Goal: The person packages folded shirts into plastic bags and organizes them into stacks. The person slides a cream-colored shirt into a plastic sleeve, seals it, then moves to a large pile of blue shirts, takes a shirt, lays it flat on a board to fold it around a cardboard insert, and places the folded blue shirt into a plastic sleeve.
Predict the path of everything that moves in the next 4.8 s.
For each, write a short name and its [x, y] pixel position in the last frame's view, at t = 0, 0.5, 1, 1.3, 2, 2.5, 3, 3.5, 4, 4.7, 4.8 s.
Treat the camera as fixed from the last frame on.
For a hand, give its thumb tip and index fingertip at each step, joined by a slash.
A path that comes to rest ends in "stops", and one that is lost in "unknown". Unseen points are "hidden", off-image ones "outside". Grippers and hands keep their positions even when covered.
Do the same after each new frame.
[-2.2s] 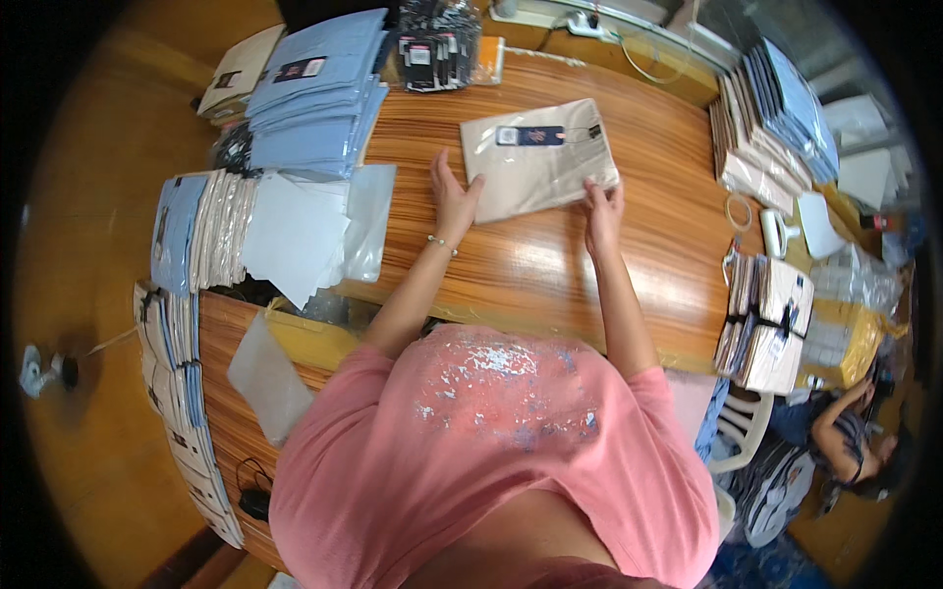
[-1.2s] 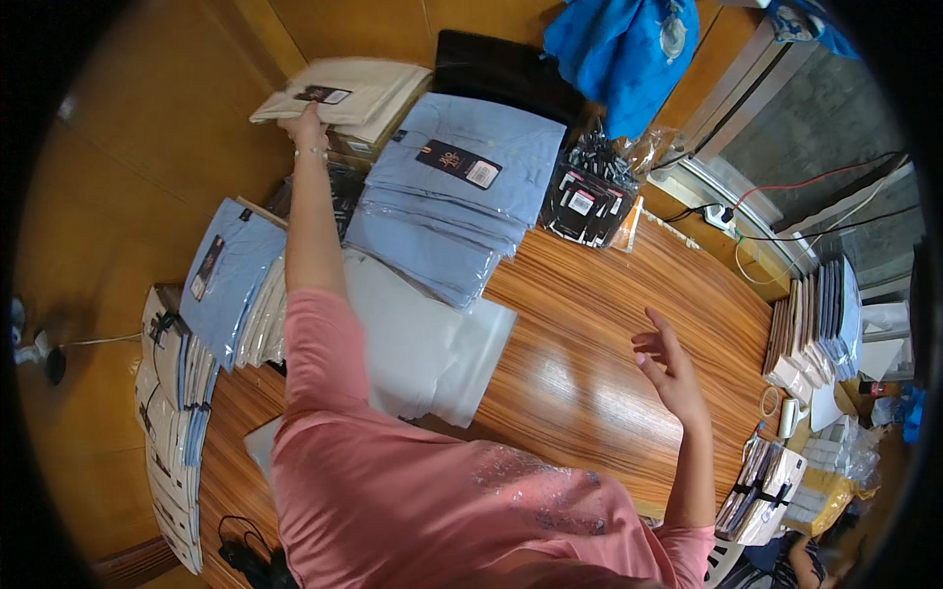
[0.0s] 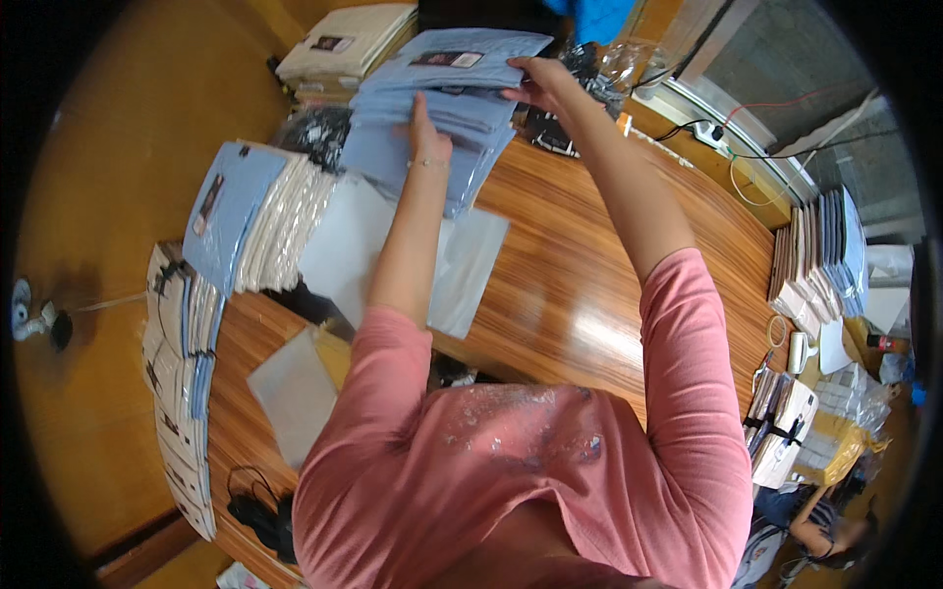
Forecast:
blue shirt in plastic sleeve: [449, 59] [465, 63] [469, 82] [469, 82] [477, 64] [642, 254] [648, 244] stops
bunch of packaged blue shirts: [435, 112] [409, 148] [397, 163] [388, 168] [400, 163] [416, 153] [405, 169] [394, 184] [412, 146] [433, 128] [435, 128]
left hand: [419, 97]/[410, 103] [358, 192]/[353, 181] [368, 179]/[354, 173] [345, 183]/[351, 177] [359, 184]/[366, 176] [371, 173]/[368, 167] [356, 188]/[358, 181] [341, 214]/[346, 206] [359, 168]/[363, 160] [366, 153]/[373, 145] [355, 159]/[370, 146]
right hand: [506, 62]/[512, 71] [518, 54]/[518, 63] [492, 130]/[496, 126] [485, 141]/[481, 144] [494, 67]/[496, 65] [681, 311]/[678, 304] [523, 156]/[521, 151] [497, 137]/[495, 145] [515, 125]/[511, 130] [492, 132]/[492, 142] [482, 133]/[494, 136]

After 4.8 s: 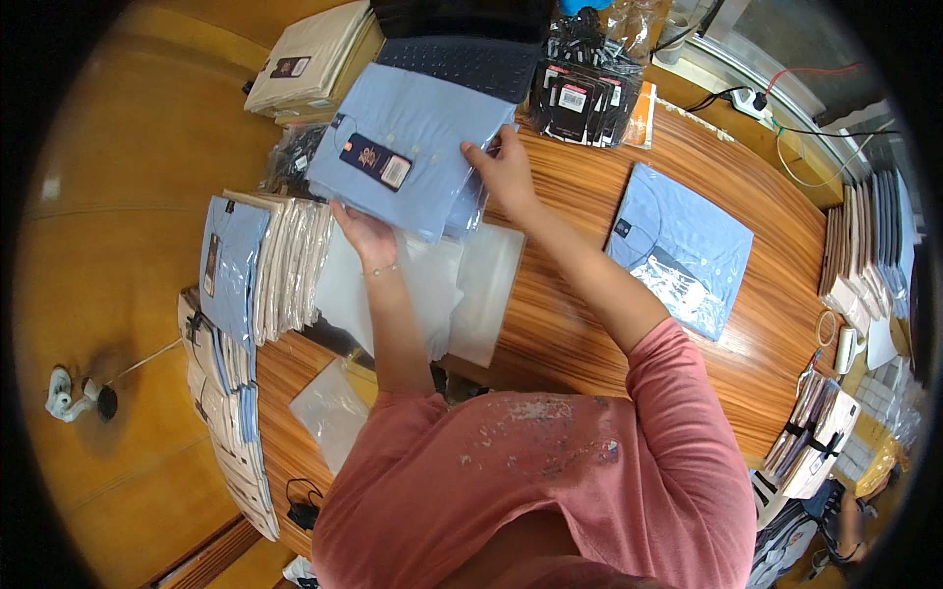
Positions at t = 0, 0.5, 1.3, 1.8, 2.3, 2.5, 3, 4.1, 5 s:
blue shirt in plastic sleeve: [681, 249] [681, 249] [681, 249] [681, 249] [681, 249] [676, 246] [665, 271] [417, 98] [631, 226]
bunch of packaged blue shirts: [410, 147] [387, 177] [376, 165] [411, 146] [407, 134] [408, 131] [419, 128] stops
left hand: [335, 199]/[351, 175] [344, 188]/[346, 162] [372, 181]/[380, 162] [326, 193]/[331, 166] [366, 173]/[333, 194] [391, 172]/[348, 185] [367, 212]/[360, 208] [428, 176]/[404, 155] [639, 358]/[659, 338]
right hand: [464, 142]/[481, 139] [421, 178]/[448, 169] [402, 151]/[424, 140] [475, 120]/[480, 118] [689, 212]/[688, 202] [737, 287]/[747, 288] [713, 281]/[711, 263] [501, 127]/[508, 99] [650, 472]/[639, 467]

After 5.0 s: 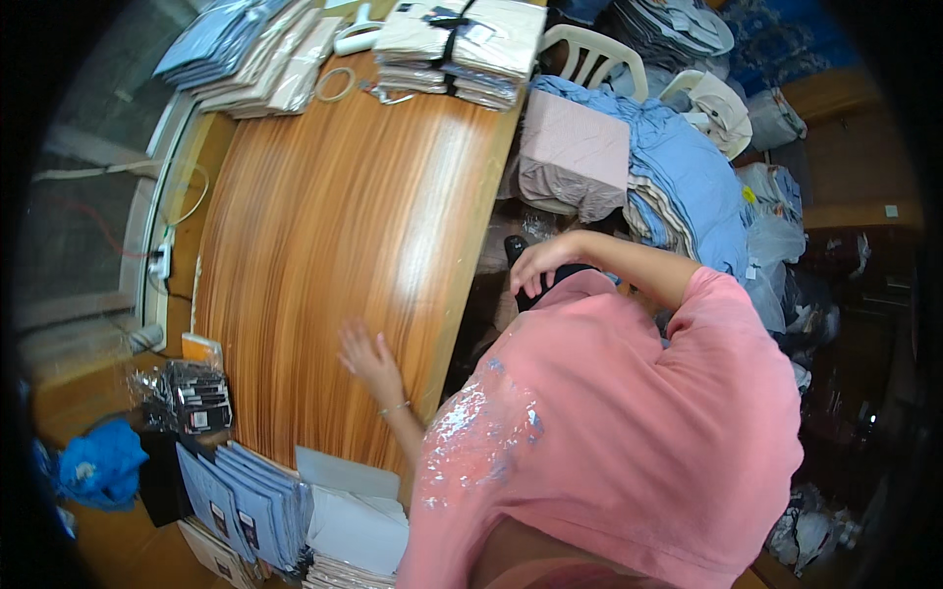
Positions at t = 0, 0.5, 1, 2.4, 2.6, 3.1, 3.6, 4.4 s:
pile of blue and cream shirts: [690, 191] [690, 191] [690, 191] [728, 167] [724, 166] [710, 169] [752, 135] [716, 89]
left hand: [379, 335]/[356, 319] [362, 333]/[337, 351] [425, 215]/[390, 211] [679, 161]/[681, 177] [666, 146]/[664, 160] [663, 151]/[655, 162] [708, 60]/[698, 64] [672, 18]/[659, 25]
right hand: [515, 285]/[518, 293] [570, 162]/[570, 165] [556, 183]/[558, 188] [734, 220]/[723, 220] [729, 235]/[717, 233] [737, 251]/[725, 242] [811, 212]/[798, 199] [800, 164]/[785, 155]

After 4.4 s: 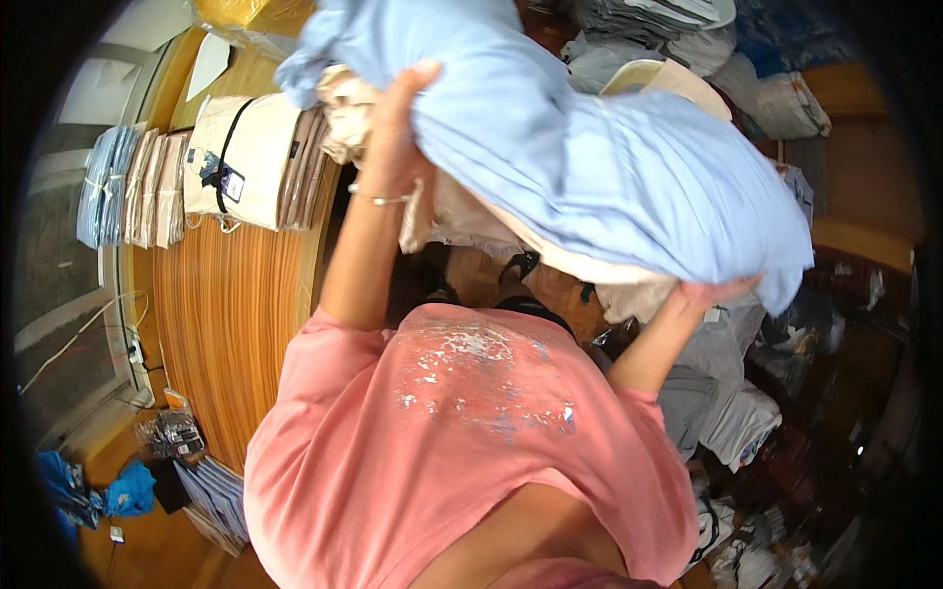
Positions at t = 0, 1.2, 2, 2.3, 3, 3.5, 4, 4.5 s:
pile of blue and cream shirts: [575, 162] [604, 232] [608, 231] [606, 230] [614, 242] [617, 229] [620, 228] [627, 228]
light blue long-sleeved shirt: hidden [479, 122] [513, 21] [315, 78] [221, 335] stops
light blue long-sleeved shirt: hidden [507, 128] [552, 46] [424, 101] [262, 346] stops
left hand: [436, 57]/[456, 58] [441, 111]/[436, 95] outside [90, 110]/[97, 88] [205, 255]/[199, 248] [575, 266]/[576, 288] [532, 207]/[545, 222] [579, 216]/[577, 230]
right hand: [766, 271]/[757, 234] [630, 339]/[620, 332] [631, 320]/[615, 316] [627, 317]/[611, 314] [634, 320]/[626, 313] [670, 324]/[659, 310] [681, 325]/[667, 313] [681, 323]/[669, 308]

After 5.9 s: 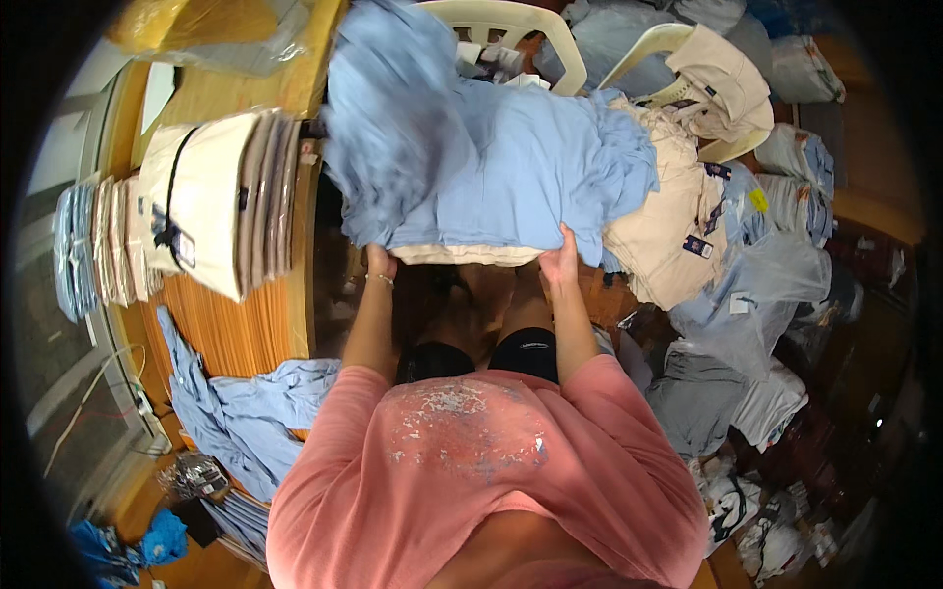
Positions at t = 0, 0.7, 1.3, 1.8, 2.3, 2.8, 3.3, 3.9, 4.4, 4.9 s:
pile of blue and cream shirts: [494, 165] [488, 180] [477, 194] [486, 199] [486, 161] [490, 165] [488, 167] [490, 173] [498, 178] [491, 183]
left hand: [373, 223]/[381, 215] [369, 253]/[364, 244] [340, 236]/[344, 235] [364, 262]/[369, 261] [387, 294]/[382, 291] [478, 215]/[476, 183] [388, 245]/[364, 252] [405, 279]/[406, 280] [497, 230]/[513, 236] [443, 243]/[443, 252]
right hand: [568, 225]/[559, 216] [546, 281]/[543, 268] [566, 258]/[559, 250] [577, 281]/[568, 280] [541, 193]/[561, 170] [370, 336]/[342, 307] [540, 245]/[534, 210] [552, 252]/[550, 247] [589, 213]/[564, 239] [569, 222]/[548, 240]

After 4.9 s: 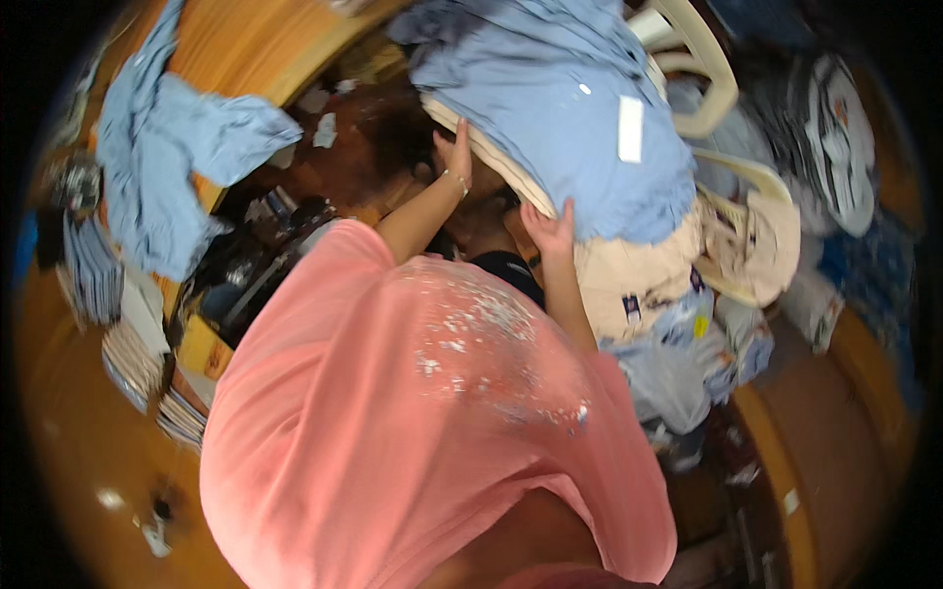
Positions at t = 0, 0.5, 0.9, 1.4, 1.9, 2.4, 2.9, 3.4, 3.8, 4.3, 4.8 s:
pile of blue and cream shirts: [560, 118] [554, 87] [554, 87] [554, 87] [554, 87] [554, 87] [554, 87] [554, 87] [554, 87] hidden hidden
light blue long-sleeved shirt: [133, 147] [133, 147] [122, 140] [119, 132] [139, 134] [139, 134] [139, 134] [139, 134] [139, 134] [165, 122] [219, 114]
light blue long-sleeved shirt: [174, 174] [174, 174] [180, 166] [178, 125] [185, 155] [135, 172] [454, 162] [626, 106] [423, 74] stops
left hand: [471, 118]/[456, 124] [245, 213]/[250, 204] [131, 152]/[116, 163] [91, 182]/[82, 190] [158, 223]/[160, 219] [85, 209]/[93, 177] [185, 26]/outside [409, 30]/[411, 11] [207, 170]/[216, 142] [149, 200]/[138, 198] [127, 156]/[127, 151]
right hand: [572, 200]/[541, 196] [481, 123]/[471, 118] [220, 141]/[207, 116] [193, 84]/[200, 66] [276, 65]/[299, 59] [202, 85]/[211, 57] [823, 311]/[831, 299] [747, 291]/[751, 283] [420, 74]/[430, 50] [202, 146]/[199, 143] [172, 65]/[162, 52]

